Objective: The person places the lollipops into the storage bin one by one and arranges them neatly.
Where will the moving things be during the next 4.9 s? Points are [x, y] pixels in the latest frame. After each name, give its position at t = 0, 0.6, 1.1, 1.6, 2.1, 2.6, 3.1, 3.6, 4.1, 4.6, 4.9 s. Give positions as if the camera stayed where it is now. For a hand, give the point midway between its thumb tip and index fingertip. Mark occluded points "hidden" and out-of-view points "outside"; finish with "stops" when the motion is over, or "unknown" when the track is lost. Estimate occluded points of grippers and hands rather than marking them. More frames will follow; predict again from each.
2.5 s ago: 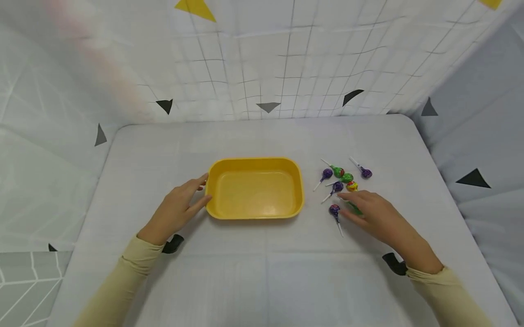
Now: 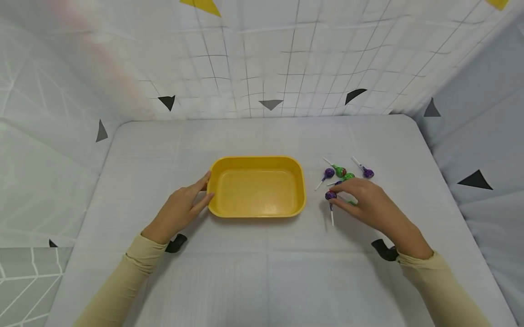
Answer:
purple lollipop: [331, 199] [324, 192] [319, 188] [312, 184] [305, 178] [295, 173] [285, 170] [272, 167] [259, 167] [245, 170] [240, 171]
right hand: [337, 198] [331, 192] [325, 188] [319, 183] [310, 177] [300, 172] [290, 168] [278, 166] [265, 167] [251, 170] [246, 170]

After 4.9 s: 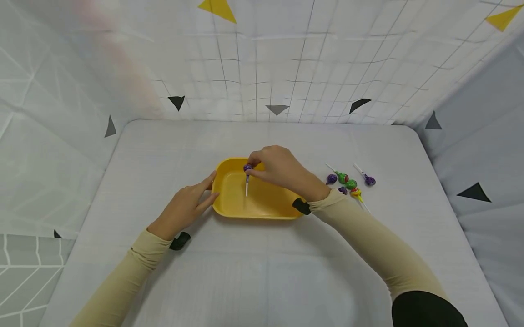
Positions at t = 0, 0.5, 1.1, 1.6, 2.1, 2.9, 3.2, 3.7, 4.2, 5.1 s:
purple lollipop: [247, 172] [240, 174] [235, 180] [230, 182] [226, 185] stops
right hand: [253, 172] [245, 174] [239, 178] [235, 181] [232, 184] [230, 185] [230, 185] [232, 185] [240, 179] [274, 168]

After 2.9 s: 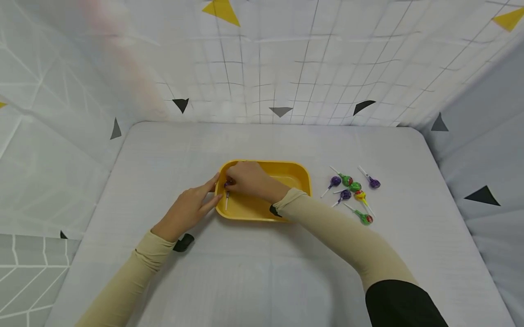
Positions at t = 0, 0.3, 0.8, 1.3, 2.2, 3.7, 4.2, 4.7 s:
right hand: [233, 187] [234, 187] [235, 187] [243, 180] [278, 170] [336, 170] [340, 179] [338, 182]

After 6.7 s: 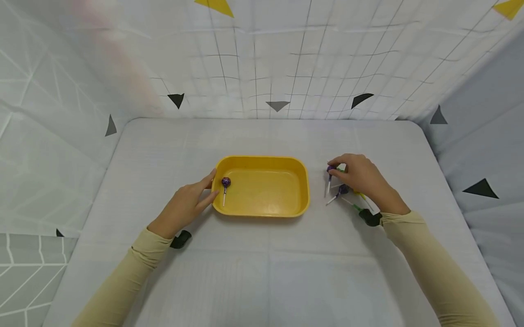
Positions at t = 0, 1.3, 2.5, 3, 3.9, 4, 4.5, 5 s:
purple lollipop: [331, 173] [315, 165] [295, 166] [286, 169] [270, 170] [269, 170] [261, 173] [252, 173]
right hand: [334, 170] [319, 163] [298, 164] [288, 168] [272, 171] [271, 171] [263, 173] [254, 174]

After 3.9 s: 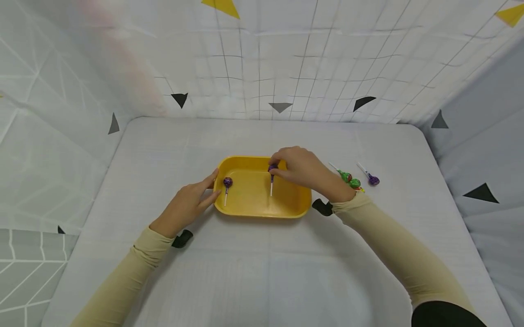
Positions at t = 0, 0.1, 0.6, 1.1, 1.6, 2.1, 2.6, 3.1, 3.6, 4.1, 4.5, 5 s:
purple lollipop: [273, 171] [271, 171] [264, 173] [254, 174] [246, 178] [240, 182] stops
right hand: [275, 172] [273, 172] [265, 174] [256, 175] [248, 179] [242, 180] stops

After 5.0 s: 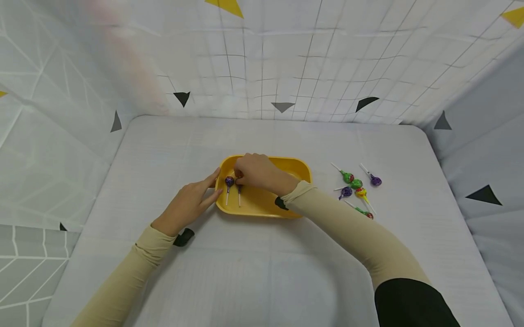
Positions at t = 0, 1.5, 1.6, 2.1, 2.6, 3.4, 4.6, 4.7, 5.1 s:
right hand: [243, 182] [241, 183] [242, 183] [247, 178] [263, 168] [313, 165] [346, 186] [347, 187] [351, 192]

